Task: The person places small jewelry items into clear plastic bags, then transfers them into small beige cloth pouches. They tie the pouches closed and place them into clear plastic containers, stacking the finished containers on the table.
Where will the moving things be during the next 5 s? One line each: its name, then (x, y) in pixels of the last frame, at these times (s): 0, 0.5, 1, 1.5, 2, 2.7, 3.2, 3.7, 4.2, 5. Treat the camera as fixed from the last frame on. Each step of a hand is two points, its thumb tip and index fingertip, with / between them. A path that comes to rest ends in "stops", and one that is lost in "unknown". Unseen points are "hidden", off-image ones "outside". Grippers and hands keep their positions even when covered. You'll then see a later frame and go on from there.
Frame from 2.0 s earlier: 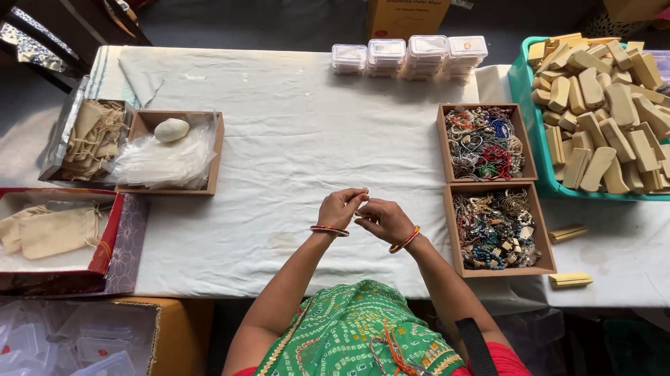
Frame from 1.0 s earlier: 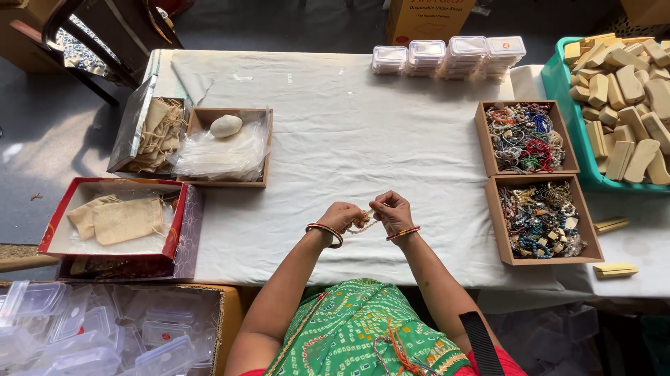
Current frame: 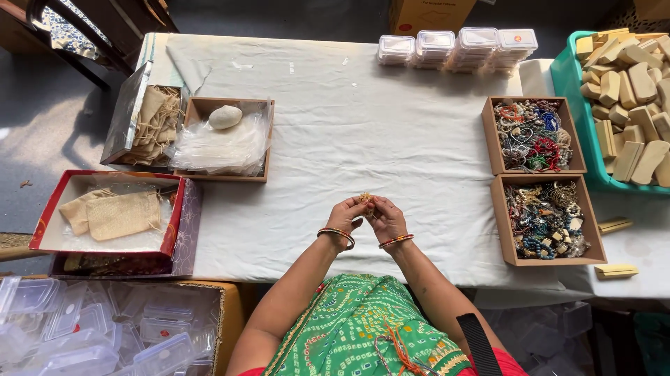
gold bead necklace: (365, 202) (356, 188) (365, 194) (373, 193) (385, 183) (395, 199) (376, 202) (365, 202) (348, 192) (335, 194)
small clear plastic bag: hidden hidden hidden hidden (340, 167) (352, 187) (346, 189) (332, 183) (328, 183) (341, 175)
left hand: (366, 203)/(367, 201) (353, 188)/(357, 189) (229, 134)/(217, 124) (215, 126)/(216, 130) (339, 189)/(334, 193) (362, 214)/(361, 205) (357, 213)/(358, 210) (355, 203)/(358, 195) (342, 196)/(352, 187) (321, 192)/(311, 175)
right hand: (378, 200)/(373, 197) (362, 189)/(364, 183) (369, 192)/(375, 188) (378, 192)/(383, 189) (390, 180)/(396, 177) (397, 199)/(403, 197) (379, 202)/(384, 199) (366, 205)/(372, 203) (354, 206)/(351, 196) (356, 188)/(353, 182)

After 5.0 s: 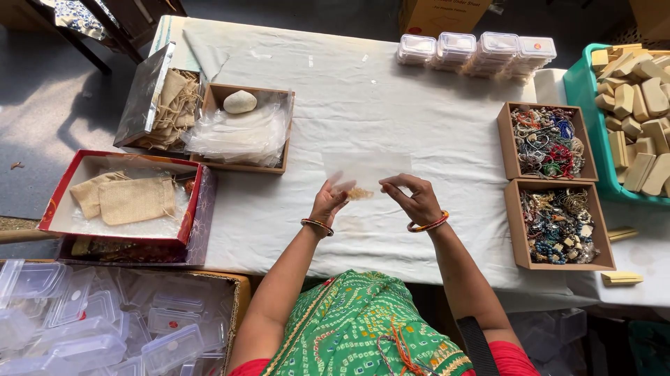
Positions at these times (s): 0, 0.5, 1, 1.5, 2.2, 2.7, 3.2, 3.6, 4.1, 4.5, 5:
gold bead necklace: (359, 193) (370, 204) (385, 199) (403, 208) (403, 203) (395, 209) (382, 211) (389, 216) (400, 200) (395, 213) hidden
small clear plastic bag: (366, 175) (386, 192) (395, 190) (415, 198) (404, 205) (397, 209) (381, 212) (389, 216) (401, 201) (397, 214) (382, 215)
beige cloth drawstring pouch: (135, 201) (135, 201) (135, 201) (135, 201) (135, 201) (135, 201) (144, 195) (136, 191) (366, 181) (374, 182) (376, 186)
left hand: (344, 191)/(332, 173) (360, 191)/(361, 190) (376, 201)/(370, 194) (397, 200)/(386, 178) (397, 195)/(396, 195) (349, 197)/(350, 190) (181, 207)/(163, 204) (175, 189)/(152, 197) (374, 191)/(381, 185) (387, 207)/(398, 191) (366, 206)/(365, 197)
right hand: (386, 189)/(382, 183) (408, 194)/(407, 186) (422, 189)/(423, 188) (411, 196)/(408, 193) (427, 207)/(413, 196) (402, 212)/(399, 201) (391, 208)/(391, 204) (398, 213)/(398, 210) (411, 206)/(417, 202) (400, 219)/(406, 217) (386, 216)/(393, 212)

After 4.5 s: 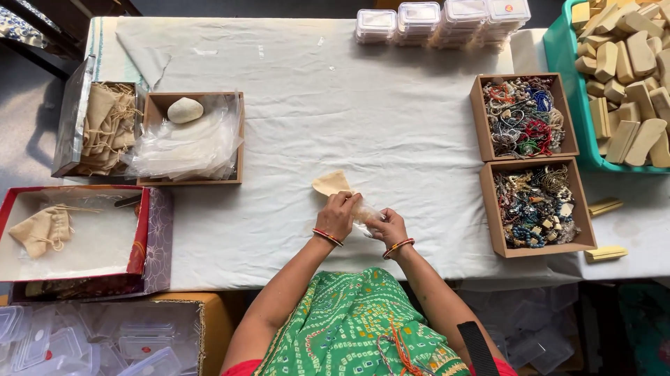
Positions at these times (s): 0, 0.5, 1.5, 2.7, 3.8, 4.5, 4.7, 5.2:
small clear plastic bag: (365, 215) (351, 217) hidden hidden hidden hidden hidden hidden
beige cloth drawstring pouch: (334, 187) (340, 187) (339, 197) (336, 192) (343, 211) (341, 211) (339, 208) (338, 201)
left hand: (349, 213)/(359, 195) (330, 212)/(327, 203) (330, 222)/(331, 212) (330, 221)/(337, 202) (332, 218)/(333, 208) (330, 235)/(340, 222) (330, 234)/(341, 224) (330, 224)/(335, 217)
right hand: (368, 220)/(375, 216) (355, 217)/(363, 212) (352, 219)/(355, 204) (340, 222)/(339, 196) (369, 217)/(367, 214) (359, 236)/(349, 225) (359, 233)/(347, 223) (354, 220)/(347, 214)

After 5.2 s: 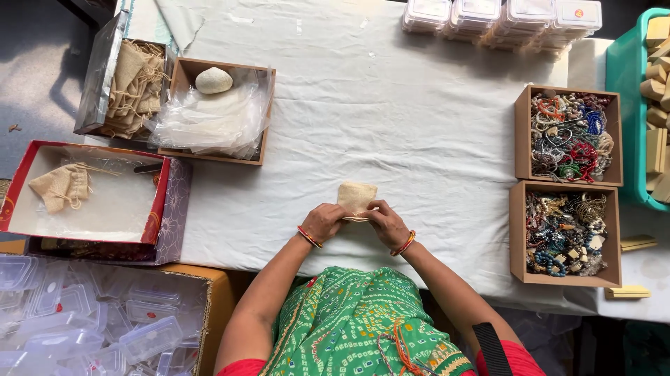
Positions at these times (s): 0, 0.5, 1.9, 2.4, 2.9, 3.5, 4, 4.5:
beige cloth drawstring pouch: (356, 201) (363, 190) (350, 209) (375, 192) (348, 203) (362, 200) (401, 190) (407, 176)
clear plastic container with red sticker: hidden hidden hidden hidden (194, 280) (339, 208) (379, 183) (374, 193)
left hand: (343, 221)/(350, 215) (356, 194)/(356, 191) (349, 186)/(341, 190) (184, 295)/(166, 285) (191, 289)/(172, 258) (348, 215)/(342, 198) (388, 211)/(377, 173) (364, 206)/(358, 177)
right hand: (368, 221)/(362, 214) (374, 196)/(372, 190) (349, 196)/(349, 190) (378, 182)/(377, 189) (357, 195)/(362, 182) (365, 223)/(370, 213) (395, 194)/(392, 197) (402, 200)/(402, 184)

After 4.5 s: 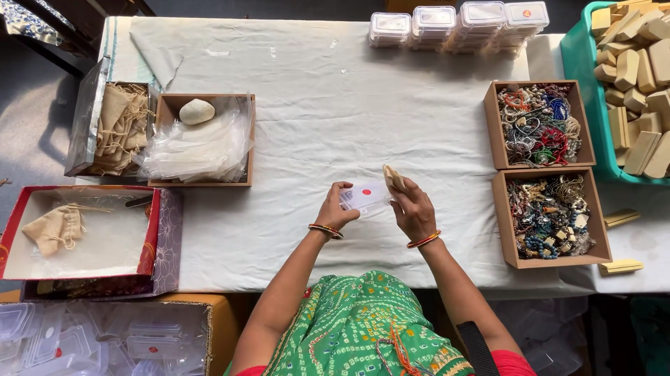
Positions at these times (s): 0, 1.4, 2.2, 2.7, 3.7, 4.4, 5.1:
beige cloth drawstring pouch: (394, 179) (347, 218) (349, 219) (348, 230) hidden hidden hidden
clear plastic container with red sticker: (365, 198) (348, 213) (350, 216) (346, 227) (376, 203) (432, 20) (433, 13)
left hand: (358, 213)/(348, 186) (343, 236)/(344, 200) (339, 226)/(338, 209) (343, 244)/(345, 211) (372, 220)/(370, 187) (362, 203)/(351, 169) (363, 205)/(351, 171)
right hand: (392, 202)/(391, 187) (352, 232)/(345, 225) (347, 242)/(347, 224) (353, 241)/(360, 213) (386, 212)/(384, 196) (437, 31)/(438, 23) (432, 52)/(441, 38)

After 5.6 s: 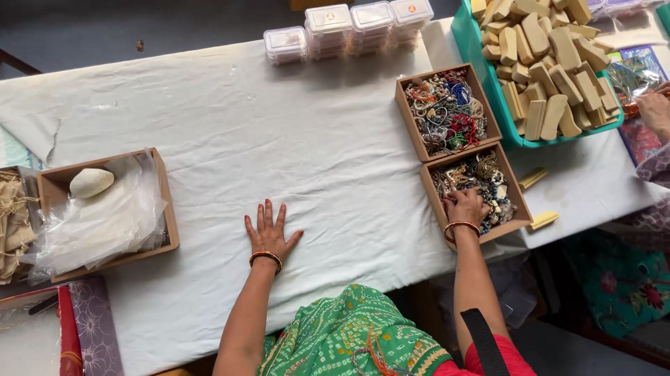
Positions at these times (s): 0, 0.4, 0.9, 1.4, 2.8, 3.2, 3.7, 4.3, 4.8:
dark brown bead necklace: hidden (461, 185) (316, 229) (302, 238) (313, 216) (309, 223) (295, 232) (318, 228) (313, 221)
small clear plastic bag: hidden hidden hidden hidden hidden hidden hidden (107, 194) (273, 227)
left hand: (302, 233)/(284, 205) (311, 248)/(304, 227) (296, 219)/(305, 220) (298, 229)/(309, 229) (316, 220)/(315, 217) (310, 227)/(306, 220) (205, 216)/(176, 196) (92, 206)/(96, 205) (271, 249)/(276, 243)
right hand: (446, 201)/(449, 197) (467, 180)/(463, 180) (332, 209)/(335, 216) (307, 231)/(309, 234) (316, 222)/(311, 210) (310, 227)/(304, 218) (300, 229)/(297, 223) (323, 226)/(321, 219) (319, 219)/(318, 212)

